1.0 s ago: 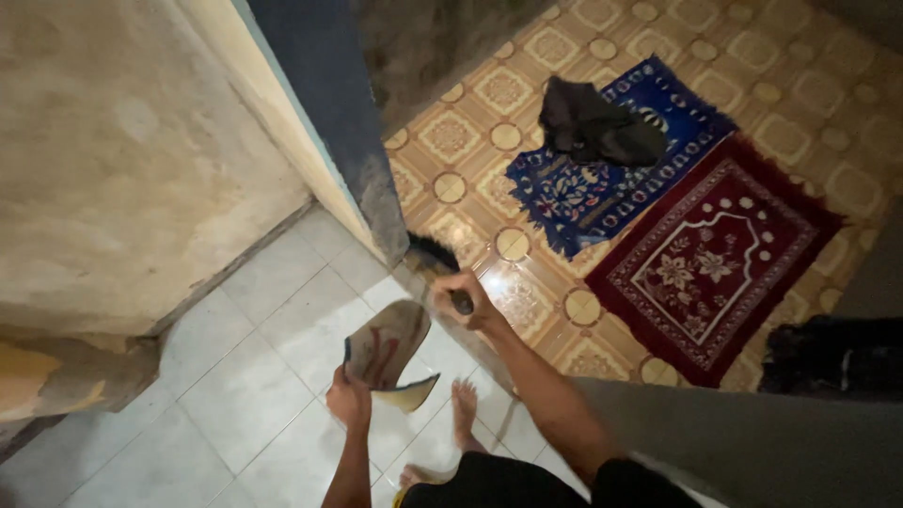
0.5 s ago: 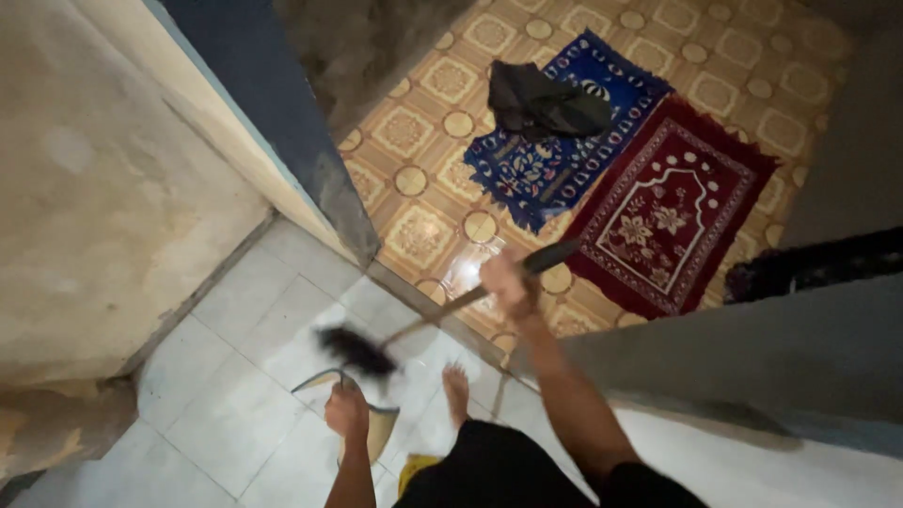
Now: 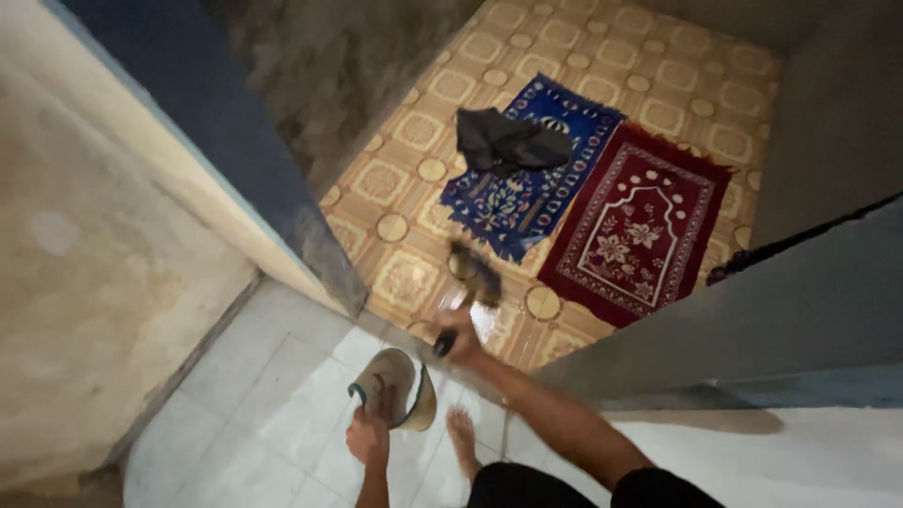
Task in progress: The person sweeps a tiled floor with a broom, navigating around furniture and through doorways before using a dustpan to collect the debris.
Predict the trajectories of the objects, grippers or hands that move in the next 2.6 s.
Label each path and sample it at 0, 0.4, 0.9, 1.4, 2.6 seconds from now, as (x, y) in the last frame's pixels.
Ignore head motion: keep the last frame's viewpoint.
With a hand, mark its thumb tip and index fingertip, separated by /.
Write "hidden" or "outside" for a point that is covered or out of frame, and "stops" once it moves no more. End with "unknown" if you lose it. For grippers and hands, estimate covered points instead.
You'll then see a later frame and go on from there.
broom with black bristles: (463, 303) (468, 330) (508, 332) (370, 503) (229, 435)
beige plastic dustpan: (394, 389) (404, 410) (381, 430) outside outside
left hand: (370, 406)/(365, 402) (384, 392)/(376, 387) (346, 445)/(341, 435) outside outside
right hand: (435, 328)/(444, 332) (511, 303)/(515, 324) (466, 333)/(471, 340) (405, 449)/(408, 460) (207, 382)/(231, 391)

